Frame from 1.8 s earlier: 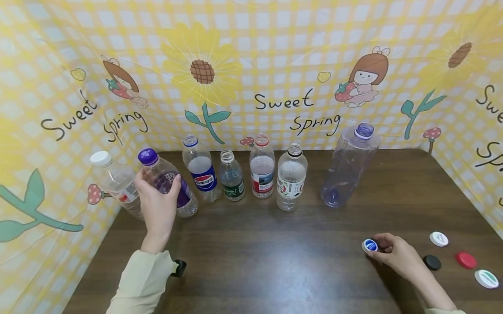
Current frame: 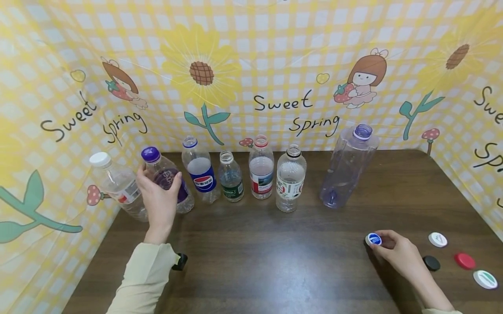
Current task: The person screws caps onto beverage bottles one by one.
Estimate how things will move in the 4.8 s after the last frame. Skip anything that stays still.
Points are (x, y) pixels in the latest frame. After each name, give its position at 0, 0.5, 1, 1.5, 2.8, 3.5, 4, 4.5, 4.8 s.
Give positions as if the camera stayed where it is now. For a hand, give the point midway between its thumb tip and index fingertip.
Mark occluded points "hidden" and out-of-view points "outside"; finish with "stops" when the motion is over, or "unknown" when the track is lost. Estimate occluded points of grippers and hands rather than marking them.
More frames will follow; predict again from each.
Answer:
blue-label Pepsi bottle: (200, 172) (200, 172) (200, 172) (200, 172) (205, 186) (248, 206) (272, 216) (284, 217) (284, 217)
white cap with blue logo: (373, 239) (374, 239) (375, 236) (370, 231) (356, 212) (337, 188) (309, 176) (296, 177) (292, 179)
left hand: (155, 169) (152, 170) (181, 159) (184, 151) (192, 167) (238, 186) (266, 196) (280, 200) (280, 200)
right hand: (362, 239) (362, 238) (361, 234) (357, 229) (344, 209) (324, 187) (296, 176) (284, 176) (280, 178)

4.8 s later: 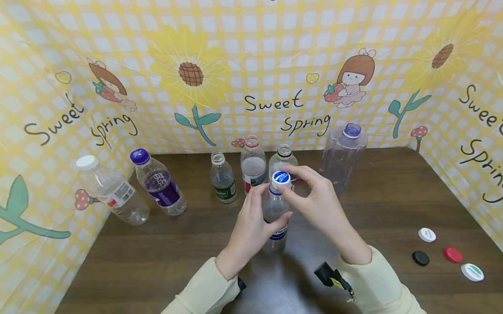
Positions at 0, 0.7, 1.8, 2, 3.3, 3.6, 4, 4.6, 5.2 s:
right hand: (271, 178) (267, 182) (265, 183) (268, 183) (267, 187) (266, 184) (268, 184) (266, 188) (268, 183)

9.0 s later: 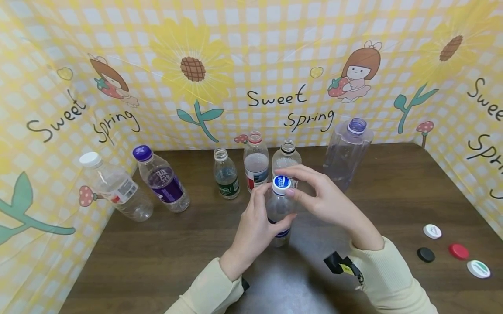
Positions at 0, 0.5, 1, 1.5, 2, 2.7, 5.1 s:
blue-label Pepsi bottle: (280, 214) (280, 214) (279, 214) (279, 213) (280, 214) (263, 210) (197, 182)
white cap with blue logo: (281, 182) (282, 183) (281, 182) (281, 183) (282, 182) (260, 177) (185, 151)
left hand: (275, 200) (275, 200) (275, 201) (275, 201) (274, 199) (254, 192) (183, 167)
right hand: (271, 182) (272, 183) (272, 183) (272, 183) (273, 181) (305, 180) unknown

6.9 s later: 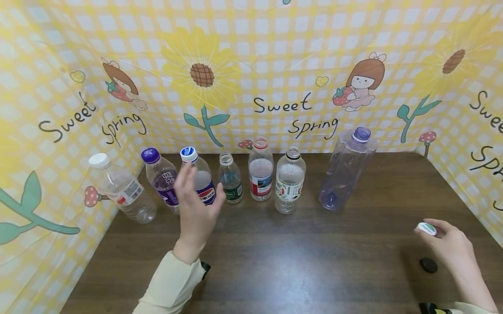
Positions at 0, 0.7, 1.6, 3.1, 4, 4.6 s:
small green-label bottle: (231, 180) (231, 180) (234, 179) (250, 203) (285, 223) (287, 224)
white cap with green logo: (427, 229) (398, 226) (386, 227) (350, 208) (302, 195) (292, 199)
left hand: (201, 176) (225, 157) (224, 161) (242, 186) (280, 210) (282, 211)
right hand: (410, 221) (382, 221) (369, 223) (336, 206) (290, 194) (279, 197)

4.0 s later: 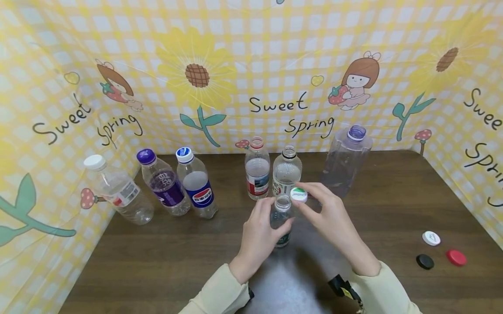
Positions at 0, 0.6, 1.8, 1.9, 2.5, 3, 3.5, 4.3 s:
white cap with green logo: (299, 194) (288, 198) (286, 200) stops
right hand: (287, 193) (276, 196) (274, 201) stops

